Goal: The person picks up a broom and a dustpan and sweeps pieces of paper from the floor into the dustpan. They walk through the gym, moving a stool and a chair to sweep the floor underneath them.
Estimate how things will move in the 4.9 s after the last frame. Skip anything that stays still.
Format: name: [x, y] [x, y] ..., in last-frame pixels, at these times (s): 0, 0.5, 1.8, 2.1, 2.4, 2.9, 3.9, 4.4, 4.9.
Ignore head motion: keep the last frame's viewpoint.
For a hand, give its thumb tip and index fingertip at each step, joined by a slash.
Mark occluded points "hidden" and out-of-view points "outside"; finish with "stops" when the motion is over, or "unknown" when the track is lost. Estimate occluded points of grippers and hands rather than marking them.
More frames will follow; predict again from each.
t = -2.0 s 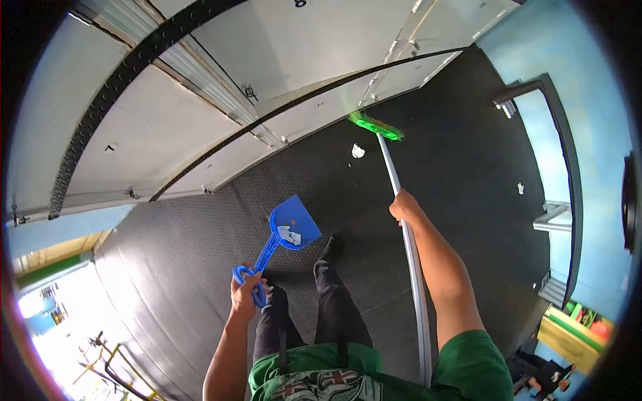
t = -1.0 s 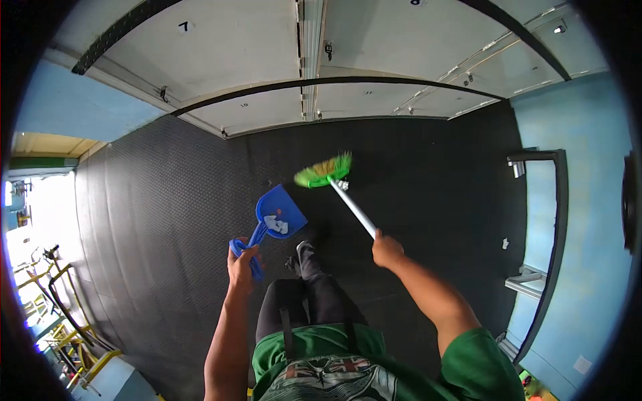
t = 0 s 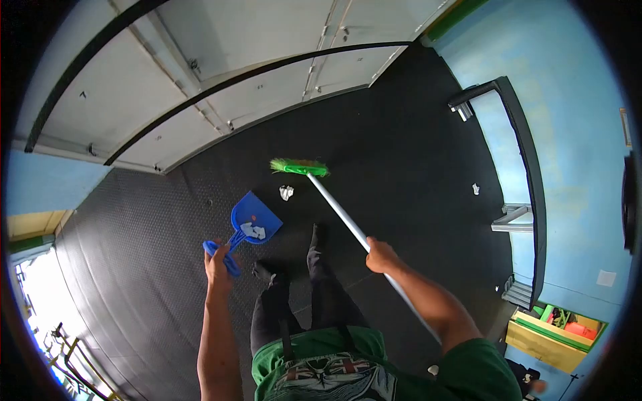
green broom with silver handle: [348, 221] [412, 129] [323, 227] [289, 208] [319, 239] [329, 248] [273, 238] [283, 234] [255, 272]
blue long-handled dustpan: [252, 223] [271, 200] [217, 256] [212, 261] [210, 262] [212, 257] [203, 256] [194, 263] [189, 270]
pile of white paper scraps: [253, 231] [273, 208] [217, 263] [211, 268] [210, 267] [215, 264] [204, 261] [195, 269] [189, 274]
crumpled white paper: [286, 192] [286, 192] [286, 192] [286, 192] [286, 192] [286, 192] [217, 244] [194, 259] hidden
left hand: [224, 245]/[219, 241] [233, 243]/[225, 238] [218, 271]/[210, 265] [219, 274]/[210, 268] [219, 273]/[211, 266] [222, 267]/[214, 259] [211, 265]/[206, 264] [192, 280]/[189, 279] [189, 282]/[186, 279]
right hand: [372, 255]/[371, 244] [421, 138]/[422, 140] [354, 246]/[353, 239] [313, 219]/[316, 213] [349, 255]/[350, 247] [352, 265]/[355, 261] [292, 249]/[296, 248] [310, 249]/[315, 246] [281, 287]/[284, 283]

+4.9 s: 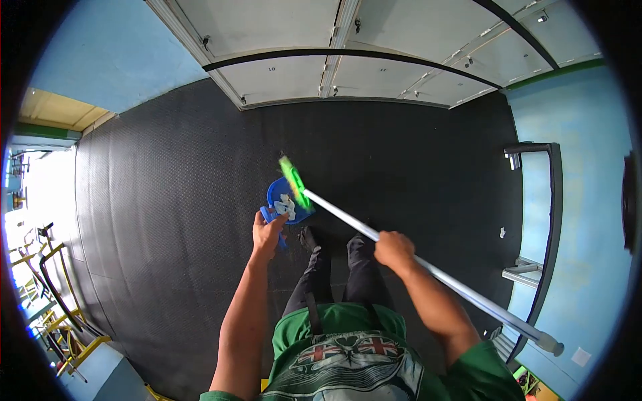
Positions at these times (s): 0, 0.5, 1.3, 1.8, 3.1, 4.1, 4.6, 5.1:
green broom with silver handle: [359, 226] [356, 226] [459, 245] [510, 226] [542, 252] [547, 240] [539, 248] [549, 259]
blue long-handled dustpan: [286, 204] [301, 205] [451, 186] [512, 176] [553, 211] [555, 207] [553, 213] [553, 213]
pile of white paper scraps: [285, 208] [298, 208] [449, 188] [511, 177] [552, 210] [554, 206] [553, 211] [553, 212]
crumpled white paper: [503, 233] [503, 233] [503, 233] [503, 233] [503, 233] [503, 233] [503, 233] [554, 217]
left hand: [285, 215]/[274, 212] [287, 216]/[277, 212] [431, 164]/[421, 157] [511, 148]/[503, 144] [557, 196]/[554, 193] [558, 207]/[553, 203] [555, 210]/[551, 205] [556, 211]/[553, 207]
right hand: [383, 245]/[383, 243] [373, 243]/[372, 242] [451, 289]/[450, 289] [505, 252]/[502, 252] [540, 254]/[538, 258] [547, 239]/[544, 243] [538, 246]/[535, 248] [550, 270]/[548, 272]

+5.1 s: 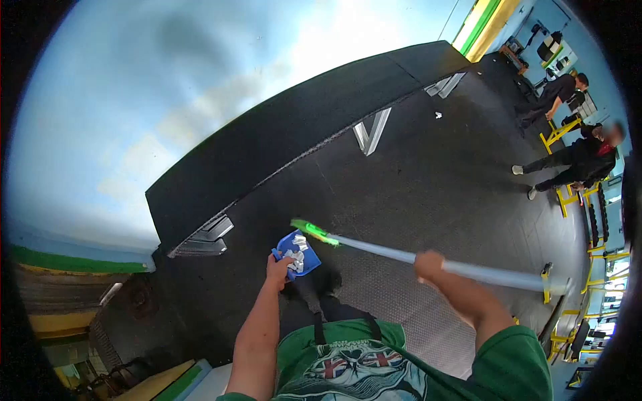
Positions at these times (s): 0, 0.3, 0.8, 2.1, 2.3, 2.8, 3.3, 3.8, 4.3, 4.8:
green broom with silver handle: [394, 254] [394, 224] [348, 263] [424, 311] [442, 304] [423, 317] [456, 304] [441, 320] [420, 306] [434, 299]
blue long-handled dustpan: [296, 256] [298, 254] [295, 263] [317, 286] [349, 283] [378, 286] [394, 283] [395, 284] [392, 279] [393, 260]
pile of white paper scraps: [295, 260] [297, 258] [294, 267] [314, 286] [347, 282] [376, 287] [391, 285] [393, 284] [389, 280] [388, 261]
crumpled white paper: [300, 242] [299, 243] [292, 253] hidden hidden hidden hidden hidden hidden hidden
left hand: [292, 260]/[282, 253] [293, 262]/[282, 258] [288, 267]/[278, 263] [310, 296]/[300, 290] [341, 296]/[328, 289] [382, 287]/[369, 282] [388, 285]/[375, 281] [388, 283]/[373, 275] [387, 283]/[374, 277] [386, 252]/[375, 251]
right hand: [422, 274]/[421, 265] [408, 242]/[409, 238] [367, 275]/[369, 272] [434, 329]/[435, 328] [447, 317]/[447, 318] [432, 331]/[432, 329] [456, 318]/[457, 318] [446, 337]/[446, 337] [423, 321]/[425, 323] [442, 343]/[443, 341]

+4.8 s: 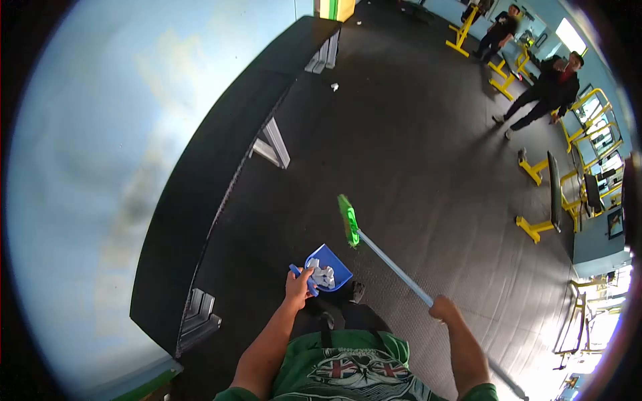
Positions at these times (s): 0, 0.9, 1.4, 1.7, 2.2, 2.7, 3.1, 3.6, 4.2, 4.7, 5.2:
green broom with silver handle: [401, 275] [410, 142] [407, 98] [404, 69] [374, 37] [371, 44] [370, 35] [386, 43] [388, 59] [394, 56] [406, 64]
blue long-handled dustpan: [325, 271] [356, 121] [361, 76] [357, 61] [349, 55] [353, 56] [356, 53] [355, 56] [359, 64] [369, 79] [376, 82]
pile of white paper scraps: [321, 275] [354, 122] [359, 77] [356, 62] [348, 56] [353, 57] [357, 55] [356, 58] [362, 66] [372, 80] [377, 84]
crumpled white paper: [334, 87] [334, 87] [334, 87] [334, 87] [334, 87] [343, 74] [352, 49] [355, 41] hidden hidden hidden
left hand: [312, 269]/[305, 271] [334, 114]/[329, 122] [350, 73]/[345, 80] [349, 57]/[344, 63] [351, 55]/[346, 61] [352, 52]/[347, 61] [355, 51]/[350, 59] [354, 53]/[349, 62] [359, 59]/[351, 69] [366, 71]/[358, 81] [373, 77]/[366, 86]
right hand: [432, 310]/[434, 308] [428, 159]/[432, 160] [425, 107]/[428, 109] [417, 74]/[418, 74] [383, 38]/[384, 40] [384, 42]/[384, 44] [379, 36]/[379, 37] [399, 40]/[397, 42] [400, 57]/[398, 59] [408, 55]/[406, 56] [420, 61]/[417, 62]

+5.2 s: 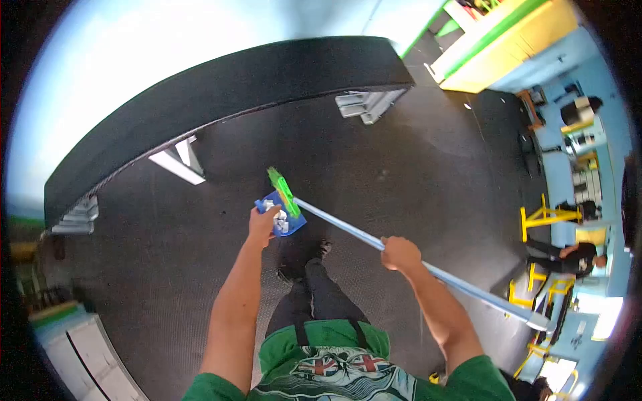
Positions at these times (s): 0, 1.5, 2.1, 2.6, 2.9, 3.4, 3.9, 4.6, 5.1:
green broom with silver handle: [361, 235] [455, 240] [509, 224] [519, 224] [522, 222] [542, 206] [546, 195] [548, 189] [540, 186]
blue long-handled dustpan: [282, 216] [419, 190] [501, 174] [520, 172] [526, 175] [537, 172] [537, 164] stops
pile of white paper scraps: [280, 220] [416, 190] [500, 174] [519, 170] [525, 174] [536, 170] [536, 163] stops
left hand: [278, 208]/[269, 207] [399, 161]/[389, 163] [497, 152]/[490, 150] [519, 156]/[513, 154] [525, 159]/[520, 158] [536, 160]/[532, 159] stops
right hand: [388, 254]/[386, 247] [454, 276]/[452, 280] [509, 242]/[508, 246] [519, 238]/[518, 243] [521, 231]/[520, 237] [543, 214]/[543, 216] [549, 202]/[548, 203] [552, 196]/[550, 197] [544, 194]/[542, 195]

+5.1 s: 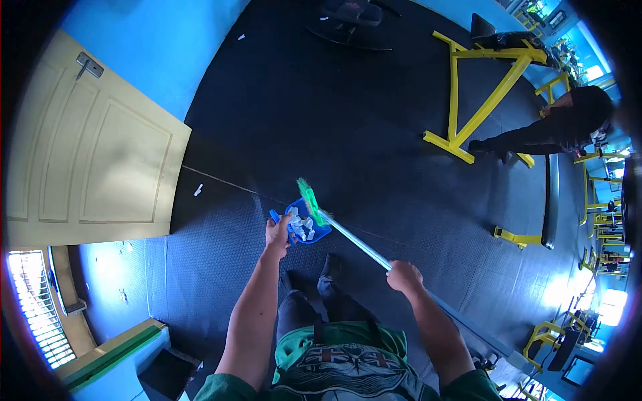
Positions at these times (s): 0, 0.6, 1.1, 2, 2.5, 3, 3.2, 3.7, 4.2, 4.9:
green broom with silver handle: [373, 255] [372, 251] [319, 202] [148, 165] [154, 166] [154, 159] [155, 170] [149, 187] [160, 184] [169, 207]
blue long-handled dustpan: [304, 223] [293, 226] [232, 225] [150, 237] [147, 228] [150, 224] [157, 225] [157, 250] [165, 264] [165, 258]
pile of white paper scraps: [301, 225] [289, 230] [234, 230] [152, 241] [150, 229] [152, 226] [159, 226] [159, 251] [165, 267] [166, 261]
small white paper strip: [198, 189] [198, 189] [198, 189] [198, 189] [198, 189] [198, 189] [201, 202] [212, 234] [216, 237] hidden
left hand: [289, 213]/[282, 219] [276, 218]/[272, 224] [196, 241]/[204, 246] [146, 249]/[153, 254] [143, 230]/[151, 236] [143, 223]/[156, 233] [151, 228]/[163, 238] [152, 253]/[165, 262] [161, 262]/[171, 271] [163, 268]/[167, 272]
right hand: [393, 274]/[393, 271] [399, 272]/[399, 268] [352, 222]/[355, 212] [152, 156]/[158, 153] [156, 148]/[159, 146] [157, 144]/[161, 142] [157, 151]/[161, 149] [150, 176]/[154, 173] [166, 169]/[167, 164] [174, 196]/[178, 189]

